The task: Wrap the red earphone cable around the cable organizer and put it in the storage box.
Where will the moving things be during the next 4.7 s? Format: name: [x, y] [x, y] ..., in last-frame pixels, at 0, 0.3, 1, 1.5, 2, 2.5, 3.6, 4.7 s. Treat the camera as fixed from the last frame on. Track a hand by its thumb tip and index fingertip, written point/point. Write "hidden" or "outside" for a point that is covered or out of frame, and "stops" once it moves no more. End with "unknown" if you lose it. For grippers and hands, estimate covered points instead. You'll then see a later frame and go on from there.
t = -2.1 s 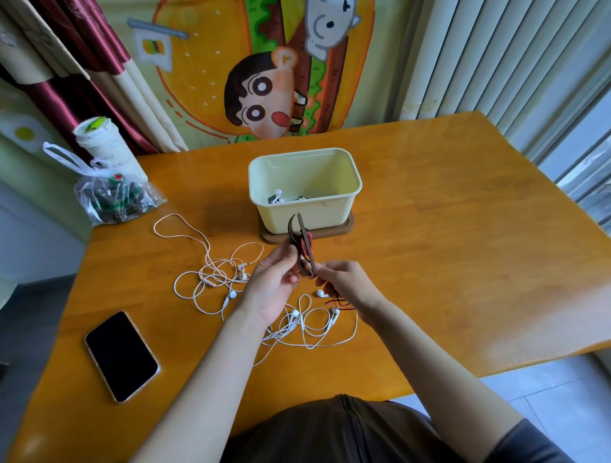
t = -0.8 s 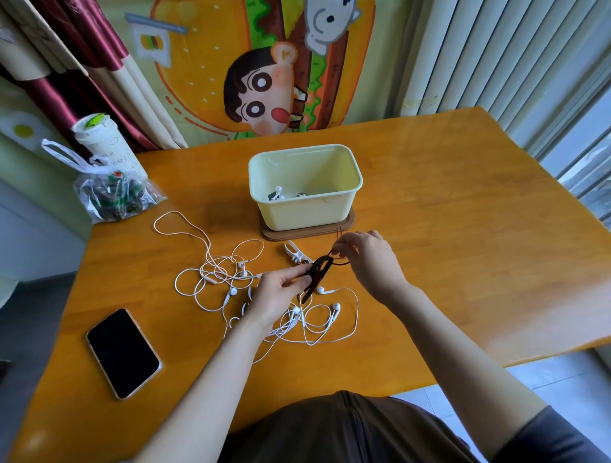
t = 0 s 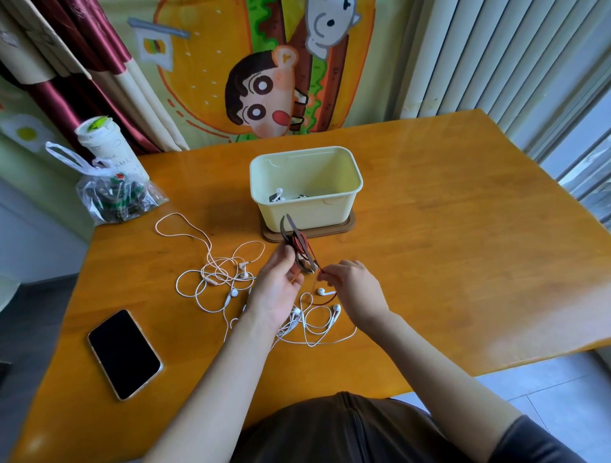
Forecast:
black cable organizer: [299, 244] [290, 248] [321, 280] [307, 243] [305, 255] [322, 284] [295, 245] [328, 285]
red earphones: [303, 251] [294, 253] [327, 276] [310, 247] [306, 256] [326, 282] [297, 246] [329, 281]
left hand: [292, 247]/[301, 240] [284, 247]/[280, 238] [313, 283]/[317, 265] [302, 246]/[307, 234] [296, 256]/[293, 242] [312, 287]/[320, 270] [287, 245]/[290, 240] [321, 290]/[330, 272]
right hand: [323, 271]/[317, 273] [308, 281]/[303, 285] [340, 248]/[332, 254] [323, 266]/[314, 274] [320, 279]/[316, 286] [347, 258]/[341, 260] [321, 278]/[313, 285] [345, 253]/[339, 258]

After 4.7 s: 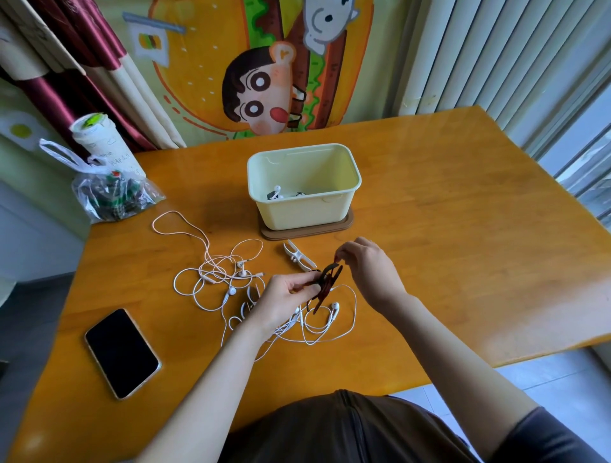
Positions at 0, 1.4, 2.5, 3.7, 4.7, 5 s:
black cable organizer: [327, 284] [315, 273] [329, 282] [314, 247] stops
red earphones: [327, 280] [318, 273] [335, 271] [304, 243] stops
left hand: [319, 288]/[328, 270] [306, 276]/[307, 263] [330, 283]/[333, 266] [302, 242]/[305, 238] [302, 240]/[289, 229] [304, 243]/[304, 233]
right hand: [343, 251]/[337, 256] [330, 257]/[331, 258] [327, 241]/[330, 248] [313, 254]/[314, 253] [310, 246]/[314, 236] [313, 249]/[313, 237]

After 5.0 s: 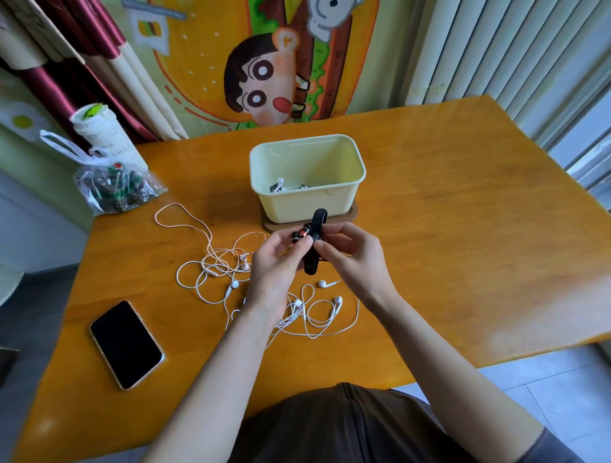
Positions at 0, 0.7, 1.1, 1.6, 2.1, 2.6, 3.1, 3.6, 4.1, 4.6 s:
left hand: [306, 237]/[307, 226] [306, 235]/[307, 230] [305, 237]/[305, 231] [304, 236]/[304, 233] [306, 238]/[309, 220] [309, 241]/[309, 222] [305, 231]/[306, 214] [311, 241]/[305, 212] [310, 240]/[300, 211] [307, 236]/[295, 210]
right hand: [316, 243]/[315, 231] [313, 235]/[312, 225] [313, 237]/[313, 227] [312, 238]/[311, 226] [312, 238]/[309, 225] [316, 238]/[312, 227] [316, 232]/[316, 213] [316, 230]/[319, 233] [328, 231]/[327, 232] [319, 232]/[323, 234]

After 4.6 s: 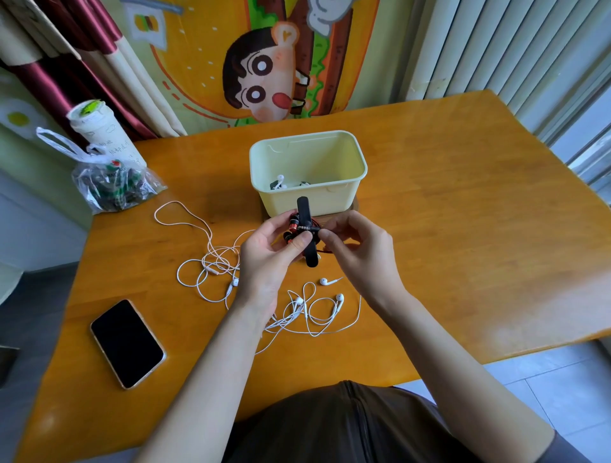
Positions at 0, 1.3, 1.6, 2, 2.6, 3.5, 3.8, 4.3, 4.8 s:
left hand: [309, 235]/[297, 208] [307, 229]/[300, 209] [304, 229]/[301, 210] [305, 224]/[304, 206] [304, 227]/[304, 208] [312, 231]/[304, 202] [316, 231]/[309, 202] [317, 240]/[305, 208] [314, 239]/[304, 213]
right hand: [322, 230]/[326, 232] [320, 228]/[320, 225] [315, 224]/[318, 218] [316, 219]/[311, 201] [312, 222]/[308, 199] [328, 217]/[320, 214] [330, 217]/[325, 216] [320, 228]/[318, 227] [323, 230]/[324, 232]

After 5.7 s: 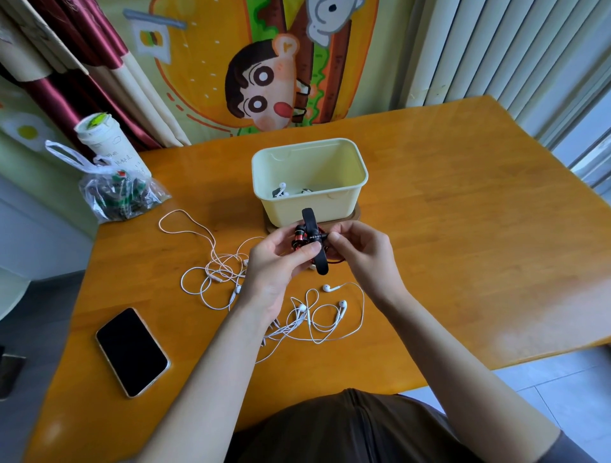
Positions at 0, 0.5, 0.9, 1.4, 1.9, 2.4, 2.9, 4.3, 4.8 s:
left hand: [318, 247]/[310, 222] [316, 246]/[311, 228] [320, 252]/[316, 229] [319, 241]/[315, 226] [310, 237]/[311, 222] [310, 237]/[313, 222] [315, 234]/[315, 223] [310, 241]/[313, 226] [308, 239]/[315, 227]
right hand: [330, 235]/[327, 239] [337, 230]/[334, 234] [324, 240]/[324, 241] [323, 238]/[324, 239] [317, 235]/[321, 222] [317, 232]/[313, 219] [312, 234]/[311, 219] [321, 237]/[315, 223] [323, 236]/[319, 225]

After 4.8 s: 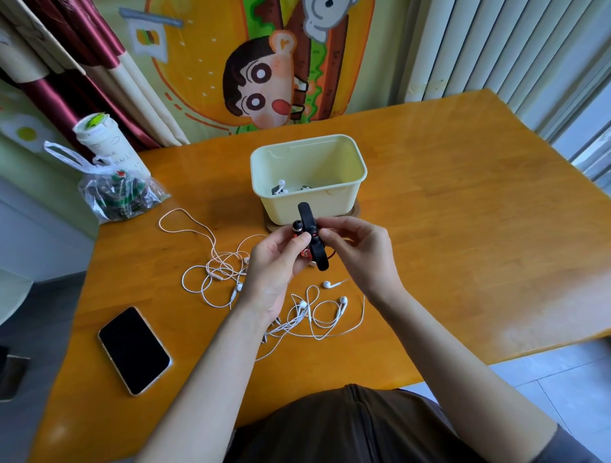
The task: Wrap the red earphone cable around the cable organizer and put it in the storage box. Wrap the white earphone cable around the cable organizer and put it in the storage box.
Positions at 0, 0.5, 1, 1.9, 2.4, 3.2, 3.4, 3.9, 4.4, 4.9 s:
black cable organizer: [313, 236] [308, 241] [305, 246] [305, 245] [307, 223] [300, 158] [303, 160] [302, 183] [293, 188] [293, 188]
red earphones: [305, 238] [300, 244] [298, 248] [298, 249] [301, 223] [297, 163] [298, 164] [298, 186] [291, 189] [291, 189]
left hand: [307, 235]/[314, 223] [301, 239]/[308, 229] [297, 238]/[306, 234] [299, 245]/[306, 235] [301, 223]/[307, 212] [293, 162]/[295, 150] [287, 168]/[280, 156] [277, 203]/[278, 199] [273, 199]/[277, 195] [285, 256]/[285, 245]
right hand: [322, 231]/[318, 221] [318, 237]/[310, 224] [314, 236]/[306, 227] [315, 239]/[309, 231] [316, 216]/[309, 210] [295, 173]/[299, 161] [299, 168]/[302, 162] [304, 188]/[311, 185] [295, 182]/[309, 183] [301, 252]/[305, 235]

